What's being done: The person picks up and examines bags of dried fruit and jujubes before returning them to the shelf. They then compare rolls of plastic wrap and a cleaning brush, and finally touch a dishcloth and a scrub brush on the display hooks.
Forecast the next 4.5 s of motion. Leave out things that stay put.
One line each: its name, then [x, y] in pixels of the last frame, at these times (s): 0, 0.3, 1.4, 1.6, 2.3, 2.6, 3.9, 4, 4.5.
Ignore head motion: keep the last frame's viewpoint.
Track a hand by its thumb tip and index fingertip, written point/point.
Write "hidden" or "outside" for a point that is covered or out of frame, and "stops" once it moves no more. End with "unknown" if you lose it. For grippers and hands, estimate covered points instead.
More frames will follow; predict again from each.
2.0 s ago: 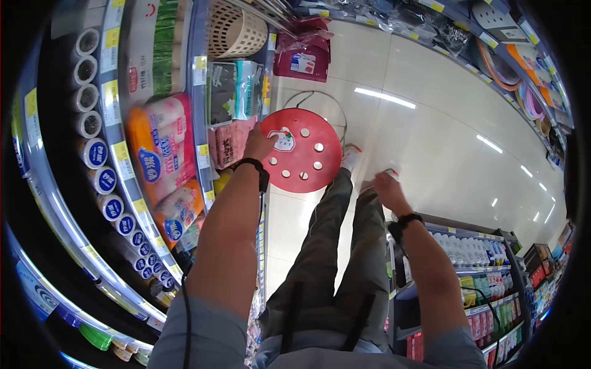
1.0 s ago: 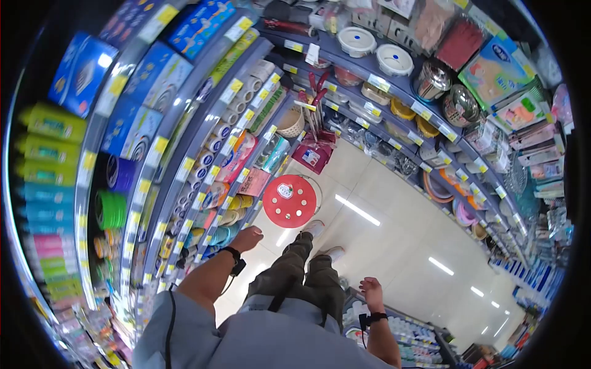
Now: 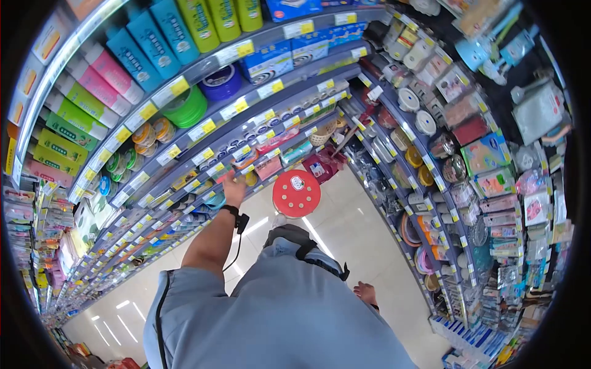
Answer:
orange and white plastic wrap roll: hidden hidden [266, 166] [287, 156] [322, 158] [309, 151] [378, 156] [379, 177] [388, 186]
orange and white plastic wrap roll: hidden hidden hidden hidden hidden [244, 152] [324, 170] [351, 175] [375, 189]
left hand: [245, 178]/[235, 174] [225, 148]/[224, 151] [260, 195]/[256, 192] [250, 160]/[248, 164] [239, 141]/[234, 145] [242, 161]/[239, 162] [349, 189]/[326, 172] [360, 198]/[341, 179] [372, 207]/[361, 188]
right hand: [359, 282]/[358, 286] [353, 243]/[352, 247] [261, 178]/[263, 176] [283, 165]/[283, 164] [325, 179]/[312, 168] [314, 179]/[303, 160] [383, 165]/[374, 165] [390, 179]/[376, 178] [404, 190]/[388, 191]

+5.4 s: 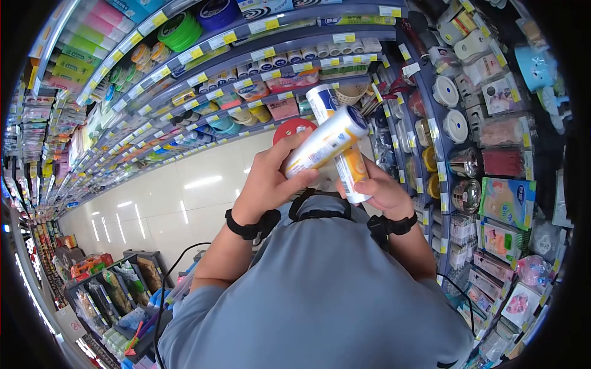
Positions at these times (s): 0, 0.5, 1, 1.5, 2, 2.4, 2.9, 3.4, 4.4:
orange and white plastic wrap roll: [341, 148] [397, 146] [369, 206] [363, 225] [349, 216] [354, 215] [349, 215] [408, 117] [349, 132]
orange and white plastic wrap roll: [324, 142] [324, 133] [327, 130] [307, 116] [312, 127] [320, 146] [327, 175] [299, 176] [327, 152]
left hand: [315, 175]/[308, 137] [283, 156]/[314, 135] [323, 185]/[324, 142] [304, 168]/[297, 129] [304, 176]/[301, 139] [298, 178]/[302, 146] [302, 209]/[317, 173] [297, 200]/[301, 160] [308, 203]/[314, 171]
right hand: [358, 186]/[334, 157] [357, 176]/[371, 144] [360, 170]/[375, 159] [348, 177]/[362, 161] [345, 177]/[354, 159] [351, 172]/[363, 154] [353, 175]/[366, 150] [371, 151]/[376, 144] [351, 178]/[351, 150]

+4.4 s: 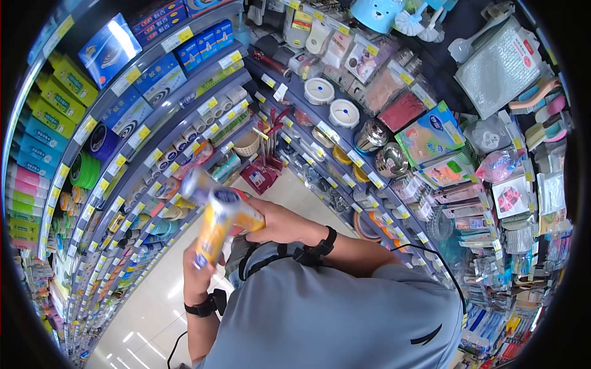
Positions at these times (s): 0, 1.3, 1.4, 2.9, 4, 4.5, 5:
orange and white plastic wrap roll: [224, 200] [280, 183] [304, 212] [258, 161] [266, 160] [231, 213] [240, 210]
orange and white plastic wrap roll: [215, 227] [177, 203] [181, 203] [244, 263] [217, 205] [212, 199] [179, 205]
left hand: [217, 273]/[219, 243] [181, 230]/[184, 219] [183, 227]/[189, 221] [228, 295]/[226, 253] [221, 240]/[213, 223] [220, 229]/[206, 216] [185, 222]/[185, 224]
right hand: [245, 234]/[236, 211] [253, 227]/[255, 194] [251, 226]/[254, 198] [259, 202]/[259, 195] [262, 195]/[261, 189] [251, 251]/[239, 236] [241, 250]/[228, 232]

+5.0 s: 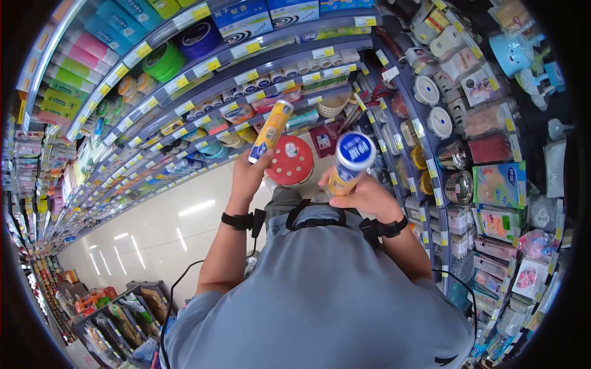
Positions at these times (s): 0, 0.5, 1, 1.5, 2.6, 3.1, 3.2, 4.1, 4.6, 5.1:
orange and white plastic wrap roll: [349, 165] [304, 138] [239, 122] [230, 129] [224, 106] hidden hidden hidden hidden hidden
orange and white plastic wrap roll: [271, 132] [217, 128] [204, 115] hidden hidden hidden hidden hidden hidden hidden
left hand: [270, 152]/[265, 154] [221, 144]/[225, 148] [207, 119]/[210, 123] [211, 106]/[206, 107] [185, 192]/[187, 191] [181, 188]/[183, 189] [181, 188]/[183, 188] [187, 171]/[190, 171] [244, 117]/[245, 116] [268, 80]/[258, 84]
right hand: [332, 206]/[324, 181] [292, 176]/[293, 155] [230, 153]/[239, 138] [229, 149]/[240, 144] [222, 109]/[224, 105] [207, 104]/[211, 103] [208, 105]/[211, 105] [268, 141]/[270, 141] [315, 197]/[317, 197] [346, 189]/[347, 189]

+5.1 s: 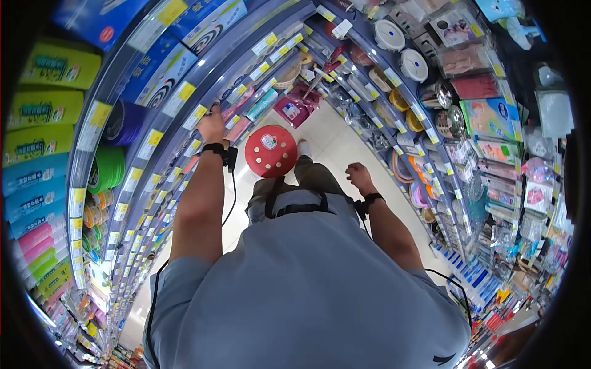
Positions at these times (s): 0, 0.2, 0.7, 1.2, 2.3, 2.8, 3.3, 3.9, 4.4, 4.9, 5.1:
orange and white plastic wrap roll: hidden hidden hidden [215, 111] [247, 170] [193, 192] [175, 205] [165, 237] [189, 196] [223, 128] [220, 124]
left hand: [217, 102]/[207, 110] [219, 96]/[211, 102] [218, 98]/[209, 104] [229, 110]/[217, 121] [238, 207]/[208, 190] [171, 213]/[149, 198] [183, 243]/[164, 210] [164, 260]/[161, 237] [170, 214]/[165, 202] [176, 218]/[176, 207] [171, 222]/[171, 211]
right hand: [347, 170]/[347, 168] [354, 146]/[354, 144] [374, 152]/[373, 151] [362, 126]/[360, 123] [272, 132]/[259, 132] [229, 190]/[214, 167] [185, 217]/[179, 198] [172, 211]/[163, 194] [214, 188]/[211, 177] [240, 131]/[240, 132] [230, 121]/[231, 127]

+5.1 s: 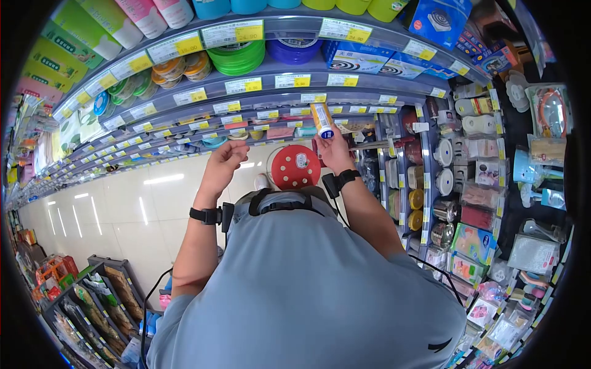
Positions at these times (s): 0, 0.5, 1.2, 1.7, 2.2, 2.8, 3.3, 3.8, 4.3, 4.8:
left hand: [242, 152]/[246, 144] [229, 151]/[231, 146] [227, 142]/[229, 137] [220, 143]/[223, 135] [256, 140]/[261, 131] [267, 180]/[266, 175] [358, 240]/[359, 235] [410, 263]/[411, 259] [502, 246]/[505, 243] [534, 232]/[537, 226]
right hand: [334, 125]/[325, 128] [325, 115]/[321, 115] [308, 108]/[306, 105] [324, 179]/[323, 180] [322, 192]/[324, 189] [332, 202]/[333, 199] [357, 268]/[355, 268] [352, 296]/[351, 294] [381, 292]/[378, 289] [391, 289]/[390, 286]

